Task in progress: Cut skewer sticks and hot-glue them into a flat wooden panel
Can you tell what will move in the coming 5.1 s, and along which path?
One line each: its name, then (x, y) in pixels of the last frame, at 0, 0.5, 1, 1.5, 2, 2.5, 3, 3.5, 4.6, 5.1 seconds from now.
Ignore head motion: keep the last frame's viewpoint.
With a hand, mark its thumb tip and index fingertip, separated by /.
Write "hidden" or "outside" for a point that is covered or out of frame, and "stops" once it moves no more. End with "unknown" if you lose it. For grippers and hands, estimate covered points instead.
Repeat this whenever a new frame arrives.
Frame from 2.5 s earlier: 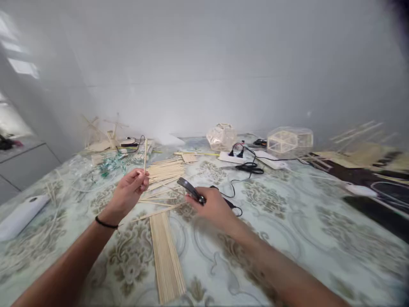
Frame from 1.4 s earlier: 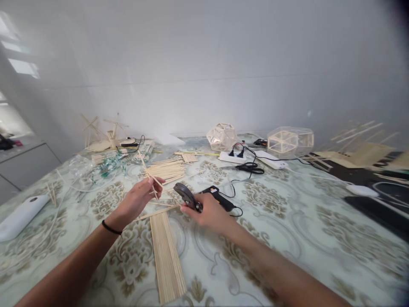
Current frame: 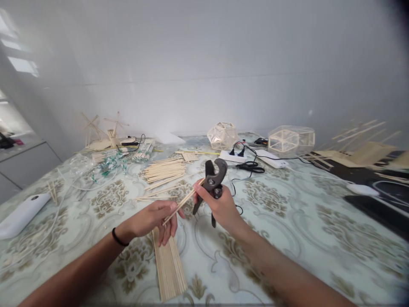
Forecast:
dark gray cutting shears: (212, 182) (214, 183) (217, 180) (211, 181) (210, 180) (210, 180) (212, 179) (211, 180) (212, 204) (210, 206)
short bamboo skewer: (180, 206) (182, 196) (172, 194) (168, 193) (170, 192) (171, 191) (173, 190) (173, 190) (183, 206) (183, 205)
bamboo skewer: (185, 200) (187, 194) (177, 194) (173, 194) (176, 191) (176, 190) (179, 188) (179, 188) (189, 204) (189, 203)
left hand: (177, 204)/(183, 218) (177, 201)/(174, 205) (163, 189)/(165, 198) (156, 183)/(162, 194) (167, 195)/(166, 193) (167, 194)/(161, 198) (168, 193)/(168, 195) (167, 194)/(165, 196) (170, 207)/(159, 210) (171, 206)/(160, 210)
right hand: (194, 184)/(196, 191) (194, 185)/(194, 189) (197, 183)/(199, 187) (195, 186)/(196, 191) (193, 186)/(196, 190) (195, 186)/(194, 188) (196, 183)/(197, 186) (195, 184)/(197, 187) (201, 191)/(202, 183) (201, 191)/(200, 186)

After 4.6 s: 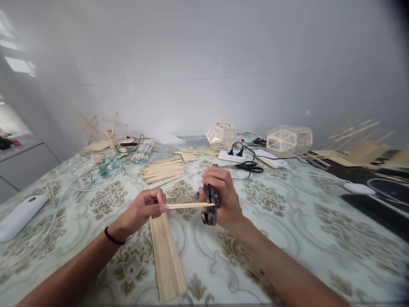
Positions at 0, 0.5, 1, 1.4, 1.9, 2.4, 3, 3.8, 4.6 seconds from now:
dark gray cutting shears: (210, 204) (209, 206) (210, 198) (205, 182) (206, 182) (206, 182) (200, 188) (198, 190) (195, 190)
short bamboo skewer: (182, 206) (182, 206) (182, 203) (177, 190) (161, 179) hidden hidden hidden (178, 189)
bamboo skewer: (188, 205) (188, 203) (187, 201) (179, 187) (163, 179) hidden hidden hidden hidden
left hand: (168, 207)/(158, 210) (170, 207)/(159, 211) (171, 205)/(159, 210) (168, 196)/(156, 202) (155, 186)/(150, 192) (150, 189)/(148, 190) (145, 186)/(146, 188) (146, 185)/(148, 189) (168, 196)/(169, 204)
right hand: (199, 191)/(200, 183) (200, 191)/(199, 187) (207, 191)/(206, 191) (207, 185)/(210, 190) (197, 185)/(207, 196) (197, 185)/(207, 196) (191, 192)/(201, 200) (190, 192)/(201, 200) (190, 194)/(185, 190)

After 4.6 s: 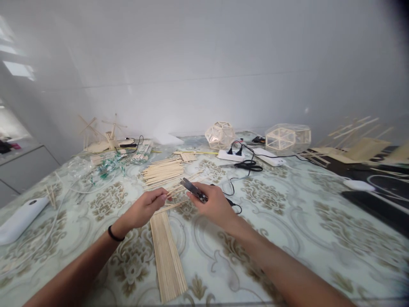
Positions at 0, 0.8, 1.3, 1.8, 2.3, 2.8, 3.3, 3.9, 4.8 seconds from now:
dark gray cutting shears: (194, 190) (196, 194) (215, 176) (215, 176) (213, 176) (213, 177) (213, 178) (212, 178) (220, 173)
short bamboo skewer: (177, 189) (183, 195) (184, 195) (183, 195) (182, 196) (181, 195) (175, 194) (174, 193) (177, 183)
bamboo skewer: (181, 189) (186, 201) (188, 193) (186, 193) (185, 194) (185, 194) (180, 193) (179, 192) (181, 182)
left hand: (167, 196)/(168, 205) (176, 205)/(180, 213) (177, 209)/(177, 216) (176, 205)/(175, 213) (176, 205)/(174, 215) (175, 204)/(172, 215) (172, 196)/(174, 202) (170, 197)/(171, 203) (163, 191)/(170, 198)
right hand: (190, 194)/(184, 190) (181, 199)/(182, 205) (200, 176)/(200, 177) (198, 178)/(201, 180) (197, 179)/(199, 179) (198, 177)/(200, 179) (195, 178)/(199, 182) (195, 180)/(198, 183) (206, 173)/(204, 179)

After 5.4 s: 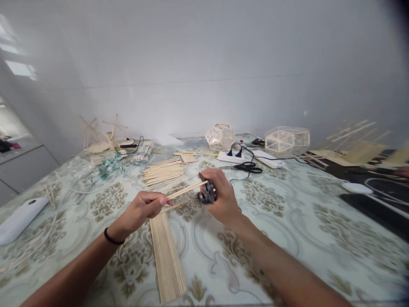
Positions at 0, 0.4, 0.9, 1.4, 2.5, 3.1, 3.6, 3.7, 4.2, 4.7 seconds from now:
dark gray cutting shears: (208, 191) (207, 195) (207, 195) (207, 194) (204, 183) (206, 188) (206, 188) (207, 188) (214, 176) (195, 193)
short bamboo skewer: (181, 193) (184, 200) (184, 200) (184, 200) (179, 193) (180, 195) (181, 196) (182, 198) (183, 188) (172, 184)
bamboo skewer: (186, 190) (189, 196) (190, 196) (189, 196) (183, 190) (183, 193) (185, 194) (185, 196) (185, 188) (174, 184)
left hand: (166, 199)/(171, 207) (169, 203)/(175, 213) (168, 202)/(173, 213) (169, 202)/(175, 212) (169, 198)/(171, 210) (168, 200)/(173, 208) (168, 201)/(173, 210) (170, 202)/(173, 212) (171, 198)/(169, 209) (165, 189)/(165, 200)
right hand: (206, 189)/(199, 180) (204, 188)/(199, 182) (204, 187)/(200, 183) (204, 188)/(201, 186) (202, 185)/(206, 192) (207, 190)/(200, 185) (205, 187)/(204, 186) (206, 186)/(208, 190) (202, 178)/(214, 190) (180, 199)/(186, 205)

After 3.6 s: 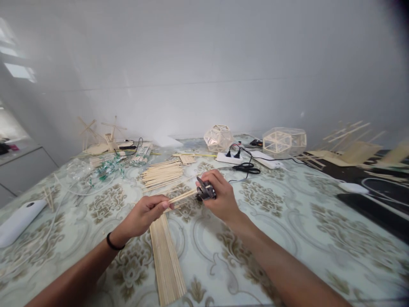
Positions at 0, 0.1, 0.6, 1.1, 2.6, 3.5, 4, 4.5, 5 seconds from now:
dark gray cutting shears: (205, 189) (206, 189) (213, 177) (194, 194) (185, 198) (186, 199) (188, 197) (198, 195) (199, 193)
short bamboo skewer: (180, 198) (181, 200) (182, 189) (171, 185) hidden hidden (153, 173) (161, 180) (153, 179)
bamboo skewer: (183, 195) (184, 197) (184, 189) (173, 185) hidden hidden hidden hidden hidden
left hand: (167, 203)/(172, 212) (168, 204)/(172, 214) (170, 199)/(168, 210) (164, 191)/(164, 202) (149, 192)/(150, 192) (145, 190)/(145, 194) (151, 183)/(148, 188) (161, 193)/(160, 194) (145, 188)/(145, 189)
right hand: (203, 188)/(202, 187) (205, 188)/(207, 191) (201, 180)/(212, 191) (179, 200)/(185, 207) (175, 207)/(178, 212) (176, 209)/(179, 214) (177, 207)/(178, 211) (186, 195)/(183, 190) (186, 194)/(186, 197)

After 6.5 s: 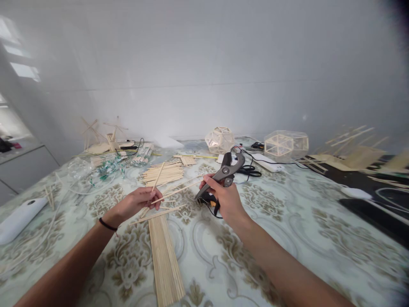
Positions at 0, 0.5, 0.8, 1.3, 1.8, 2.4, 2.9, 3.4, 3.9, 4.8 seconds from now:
dark gray cutting shears: (223, 175) (212, 181) (198, 196) (193, 205) (215, 187) (216, 182) (216, 183) (213, 183) stops
short bamboo skewer: (156, 182) (145, 166) (142, 162) (155, 180) (180, 196) (180, 198) stops
bamboo skewer: (178, 190) (165, 185) (160, 190) (170, 205) (186, 192) (184, 196) (185, 194) (184, 194) (183, 196) (185, 199)
left hand: (158, 192)/(161, 202) (150, 180)/(154, 191) (147, 176)/(154, 185) (159, 188)/(165, 204) (173, 203)/(172, 214) (174, 204)/(171, 217) (173, 203)/(174, 213) (173, 204)/(174, 214) (172, 204)/(175, 213) (175, 207)/(177, 217)
right hand: (204, 176)/(205, 178) (193, 185)/(195, 190) (181, 202)/(182, 206) (180, 206)/(182, 211) (194, 191)/(190, 188) (194, 186)/(190, 189) (194, 186)/(192, 190) (193, 186)/(191, 190) (193, 187)/(191, 190) (191, 191)/(189, 191)

